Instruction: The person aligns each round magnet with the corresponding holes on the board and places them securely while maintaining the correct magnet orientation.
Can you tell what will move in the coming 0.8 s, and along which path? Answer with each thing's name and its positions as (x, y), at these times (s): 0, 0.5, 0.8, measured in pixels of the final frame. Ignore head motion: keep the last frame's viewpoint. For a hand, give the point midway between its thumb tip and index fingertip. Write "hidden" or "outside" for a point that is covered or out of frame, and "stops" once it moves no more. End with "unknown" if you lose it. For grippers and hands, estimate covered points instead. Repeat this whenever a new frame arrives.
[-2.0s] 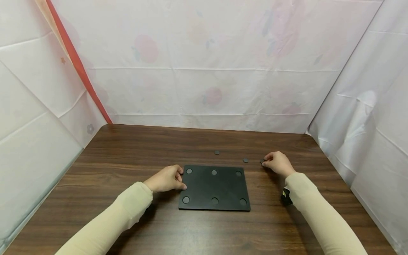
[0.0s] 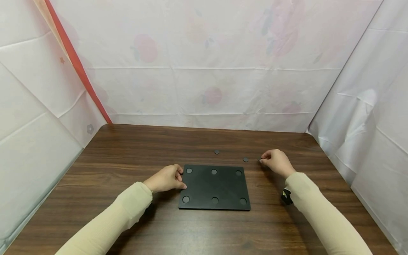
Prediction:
round dark gray magnet: (260, 160) (249, 162) (240, 167)
right hand: (256, 160) (245, 163) (236, 169)

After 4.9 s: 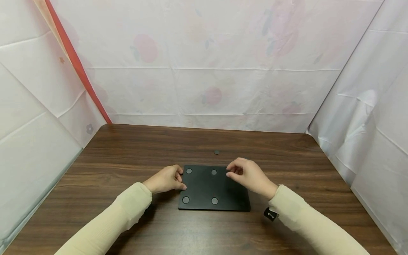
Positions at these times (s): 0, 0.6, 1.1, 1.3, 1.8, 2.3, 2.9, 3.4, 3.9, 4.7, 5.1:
round dark gray magnet: (246, 160) (246, 160) (246, 160) (246, 160) (246, 160) (245, 160) (245, 160) (245, 161) (246, 157) (239, 162) (238, 168)
right hand: (222, 174) (237, 154) (243, 151) (243, 153) (242, 158) (242, 161) (242, 161) (242, 161) (241, 159) (235, 165) (234, 170)

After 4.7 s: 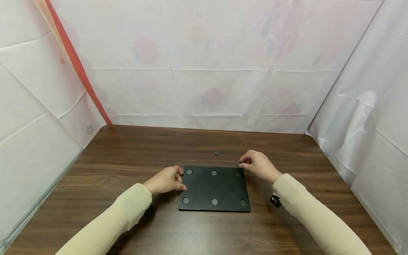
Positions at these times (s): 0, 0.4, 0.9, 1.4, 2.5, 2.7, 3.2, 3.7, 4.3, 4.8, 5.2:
round dark gray magnet: (239, 163) (238, 169) (238, 173) stops
right hand: (235, 166) (234, 171) (234, 175) (234, 175) (234, 175) (234, 175) (234, 174) (233, 168) (226, 155) (219, 149) (215, 149)

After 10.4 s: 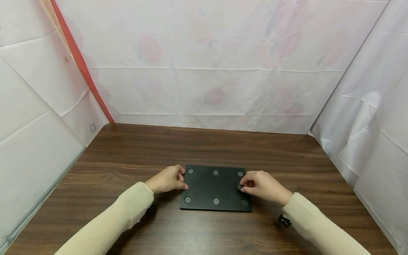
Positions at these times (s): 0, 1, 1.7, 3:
round dark gray magnet: (240, 187) (244, 201) (244, 203) hidden
right hand: (236, 190) (240, 203) (240, 204) unknown

